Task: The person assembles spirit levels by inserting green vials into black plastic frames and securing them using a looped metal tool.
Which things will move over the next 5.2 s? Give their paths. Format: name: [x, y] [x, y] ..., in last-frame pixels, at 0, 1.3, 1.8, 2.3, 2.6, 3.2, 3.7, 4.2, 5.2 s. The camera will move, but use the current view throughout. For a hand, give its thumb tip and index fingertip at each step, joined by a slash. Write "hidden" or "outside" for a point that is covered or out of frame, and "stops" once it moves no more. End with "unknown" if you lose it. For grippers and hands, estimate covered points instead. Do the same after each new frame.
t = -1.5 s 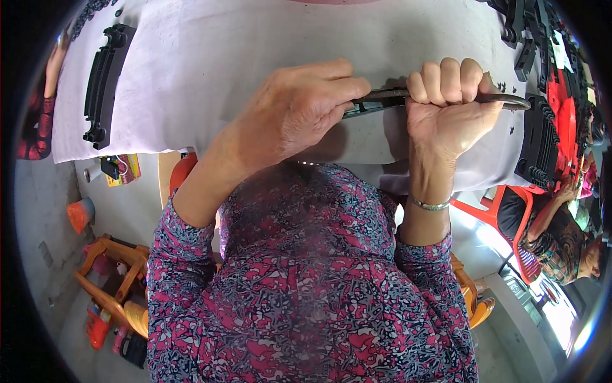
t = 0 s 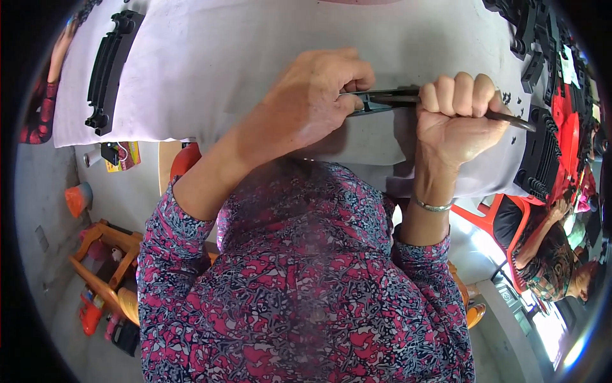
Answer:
black plastic level frame: [358, 103] [363, 101] [365, 104] [370, 101] [365, 102] [366, 102] [364, 101] [367, 102] [360, 101]
looped metal tool: [454, 105] [445, 103] [437, 101] [452, 94] [455, 99] [458, 104] [457, 101] stops
left hand: [356, 97]/[360, 82] [358, 96]/[369, 85] [364, 98]/[378, 94] [360, 99]/[372, 88] [357, 98]/[367, 84] stops
right hand: [506, 96]/[478, 113] [497, 89]/[456, 115] [466, 70]/[434, 108] [500, 75]/[457, 100] [513, 85]/[467, 103] [507, 91]/[466, 110] [507, 85]/[466, 107] [507, 86]/[461, 105] [496, 80]/[466, 103]

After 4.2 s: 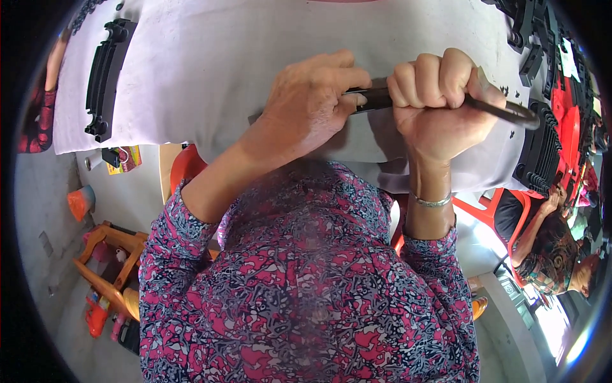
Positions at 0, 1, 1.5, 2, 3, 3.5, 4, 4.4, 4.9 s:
black plastic level frame: [360, 101] [352, 100] [353, 101] [351, 103] [337, 102] [330, 100] [327, 96] [322, 97] [323, 105]
looped metal tool: [447, 96] [445, 97] [445, 97] [445, 98] [502, 91] [455, 78] [454, 90] stops
left hand: [355, 98]/[361, 83] [343, 99]/[360, 83] [347, 100]/[359, 84] [343, 101]/[363, 84] [317, 105]/[332, 68] [312, 117]/[311, 87] [317, 111]/[318, 83] [318, 113]/[320, 85] [313, 115]/[323, 88]
right hand: [501, 83]/[453, 103] [491, 77]/[460, 101] [492, 78]/[458, 103] [495, 78]/[455, 101] [526, 58]/[508, 84] [451, 56]/[460, 59] [385, 105]/[382, 82] [393, 110]/[386, 76] [358, 126]/[345, 104]

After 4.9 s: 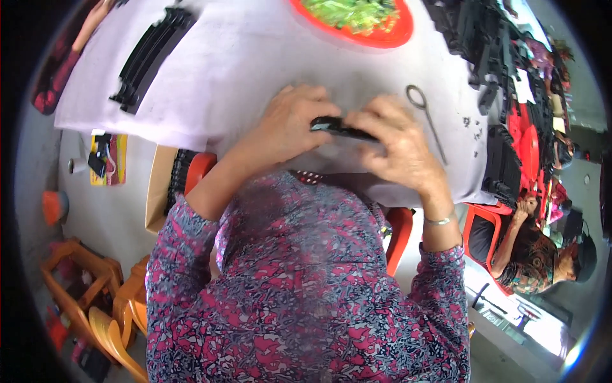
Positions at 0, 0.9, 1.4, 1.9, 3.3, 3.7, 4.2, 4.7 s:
black plastic level frame: [335, 126] [303, 120] [330, 128] [339, 124] [336, 105] [340, 101] [332, 110] [336, 110]
looped metal tool: [427, 120] [427, 120] [427, 120] [427, 120] [429, 114] [471, 107] [407, 77] [396, 69]
left hand: [323, 137]/[333, 115] [310, 135]/[316, 112] [313, 136]/[321, 113] [317, 101]/[338, 88] [316, 114]/[331, 91] [324, 119]/[333, 103] [324, 127]/[334, 115] [328, 129]/[336, 114]
right hand: [362, 142]/[355, 123] [319, 139]/[326, 132] [346, 152]/[346, 125] [339, 162]/[356, 145] [420, 100]/[417, 100] [523, 93]/[497, 115] [439, 38]/[421, 80] [413, 44]/[402, 88]

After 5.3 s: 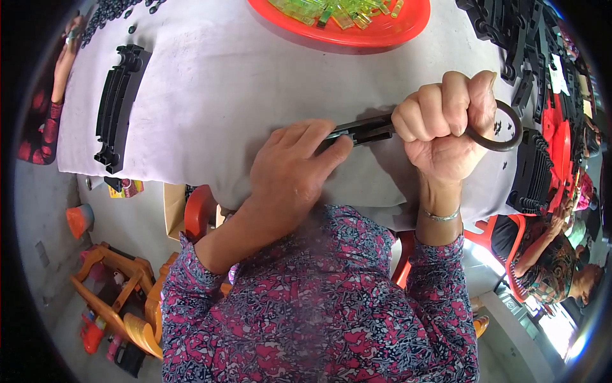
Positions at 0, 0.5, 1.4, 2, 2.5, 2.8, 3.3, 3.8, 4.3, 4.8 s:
looped metal tool: [440, 124] [432, 116] [435, 117] [433, 120] [436, 119] [436, 119] [435, 121] [433, 116] [449, 107] [400, 140]
left hand: [328, 162]/[342, 143] [327, 160]/[343, 140] [322, 160]/[342, 142] [325, 160]/[343, 142] [327, 162]/[342, 142] [327, 162]/[342, 143] [328, 162]/[341, 143] [326, 161]/[339, 143] [326, 149]/[340, 133] [319, 153]/[325, 122]
right hand: [492, 75]/[462, 121] [470, 71]/[449, 123] [465, 76]/[448, 122] [466, 81]/[446, 128] [470, 83]/[449, 128] [470, 82]/[449, 128] [466, 83]/[446, 130] [462, 78]/[443, 124] [481, 64]/[462, 108] [380, 118]/[365, 121]

